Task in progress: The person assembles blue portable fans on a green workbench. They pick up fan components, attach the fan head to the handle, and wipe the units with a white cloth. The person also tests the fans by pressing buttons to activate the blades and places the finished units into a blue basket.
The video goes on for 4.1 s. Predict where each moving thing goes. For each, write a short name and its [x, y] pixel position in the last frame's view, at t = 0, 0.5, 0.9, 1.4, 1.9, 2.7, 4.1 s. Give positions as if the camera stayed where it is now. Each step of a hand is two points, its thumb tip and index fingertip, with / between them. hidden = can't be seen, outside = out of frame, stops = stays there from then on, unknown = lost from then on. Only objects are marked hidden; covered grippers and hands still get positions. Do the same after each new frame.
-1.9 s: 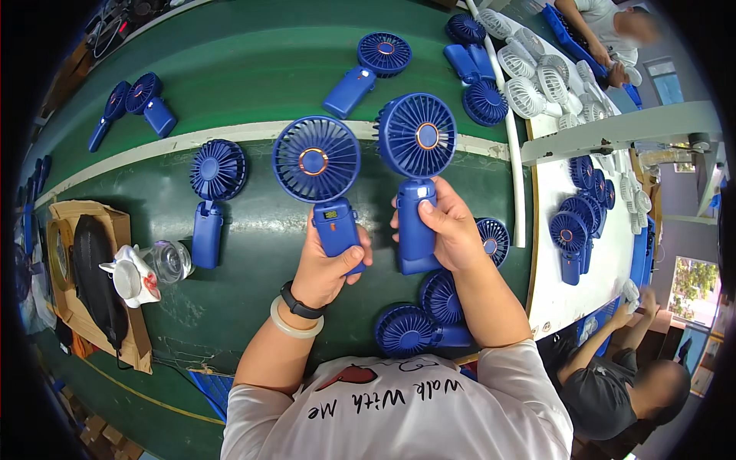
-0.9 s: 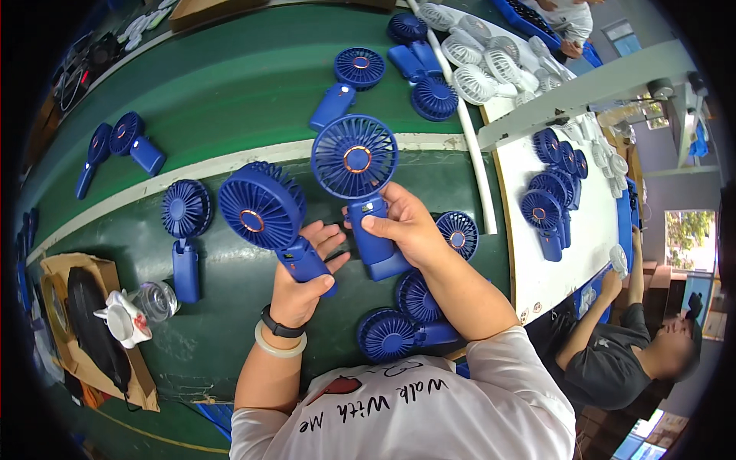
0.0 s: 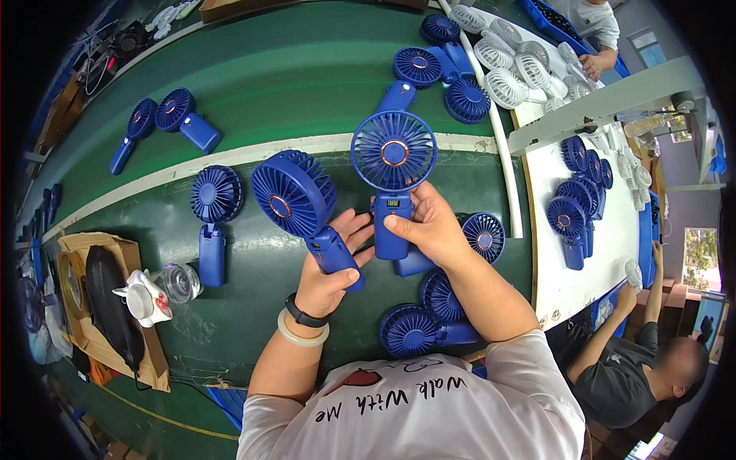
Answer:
blue handheld fan: [308, 222] [302, 222] [295, 216] [285, 220] stops
blue handheld fan: [393, 184] [336, 204] [331, 196] [319, 204] [323, 206] [323, 207] [317, 205]
blue handheld fan: [408, 83] [408, 83] [399, 71] [385, 178] [393, 184] [427, 174] [399, 100]
left hand: [360, 273]/[350, 210] [338, 278]/[340, 214] [323, 270]/[327, 201] [301, 278]/[316, 213] [305, 283]/[320, 212] [306, 282]/[319, 210] [311, 278]/[317, 216]
right hand: [386, 219]/[386, 184] [375, 194]/[365, 168] [388, 112]/[405, 90] [453, 211]/[388, 196] [427, 202]/[389, 183] [467, 194]/[412, 167] [402, 140]/[395, 119]

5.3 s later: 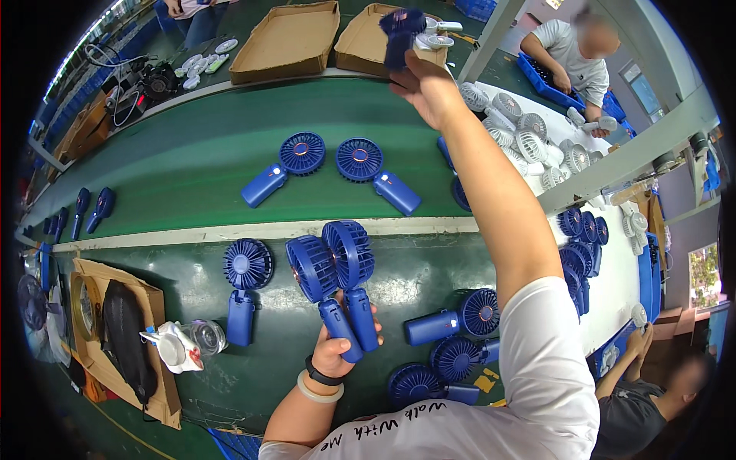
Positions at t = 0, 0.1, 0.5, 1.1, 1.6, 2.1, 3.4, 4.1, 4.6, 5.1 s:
blue handheld fan: [324, 296] [322, 295] [325, 293] [321, 294] [322, 293] [323, 295] [435, 328] [565, 322] [604, 312] hidden
blue handheld fan: [353, 283] [352, 283] [354, 282] [349, 279] [350, 280] [352, 281] [468, 308] [576, 340] [611, 328] hidden
blue handheld fan: [401, 38] [391, 22] [412, 55] stops
blue handheld fan: [376, 175] [376, 175] [393, 173] [429, 257] [425, 259] [453, 252] [537, 298] [601, 360] [622, 350] hidden
blue handheld fan: [285, 167] [285, 167] [285, 167] [285, 167] [285, 167] [285, 167] [285, 167] [285, 167] [435, 175] [466, 180]
left hand: [349, 344]/[348, 289] [347, 344]/[347, 289] [349, 342]/[352, 287] [342, 340]/[347, 287] [343, 340]/[348, 287] [345, 342]/[349, 288] [463, 382]/[464, 305] [519, 388]/[543, 322] [418, 217]/[399, 180] [414, 199]/[437, 195]
right hand: [404, 58]/[402, 56] [373, 92]/[383, 80] [398, 204]/[415, 167] [469, 258]/[409, 256] [449, 289]/[409, 253] [493, 250]/[438, 247] [501, 315]/[504, 283] [589, 376]/[556, 320] [609, 369]/[598, 319] [615, 281]/[608, 277]

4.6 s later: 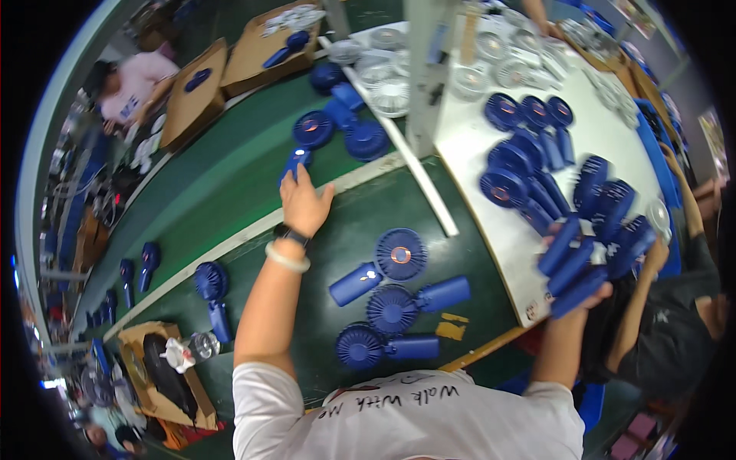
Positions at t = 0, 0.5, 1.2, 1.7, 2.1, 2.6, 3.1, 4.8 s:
blue handheld fan: [305, 148] [322, 152] [312, 203] [327, 193] [319, 195] [308, 207] [305, 211] [328, 208]
blue handheld fan: [381, 267] [381, 267] [381, 267] [366, 251] [326, 215] [309, 166] [299, 174] [320, 176]
left hand: [329, 186]/[299, 164] [288, 179]/[312, 164] [287, 235]/[279, 211] [277, 229]/[263, 207] [269, 229]/[260, 208] [266, 232]/[262, 211] [288, 233]/[276, 217] [288, 233]/[280, 212]
right hand: [607, 292]/[573, 224] [611, 169]/[603, 167] [387, 270]/[374, 243] [362, 285]/[346, 276] [353, 254]/[338, 223] [336, 175]/[314, 178] [312, 188]/[300, 186] [318, 208]/[316, 182]

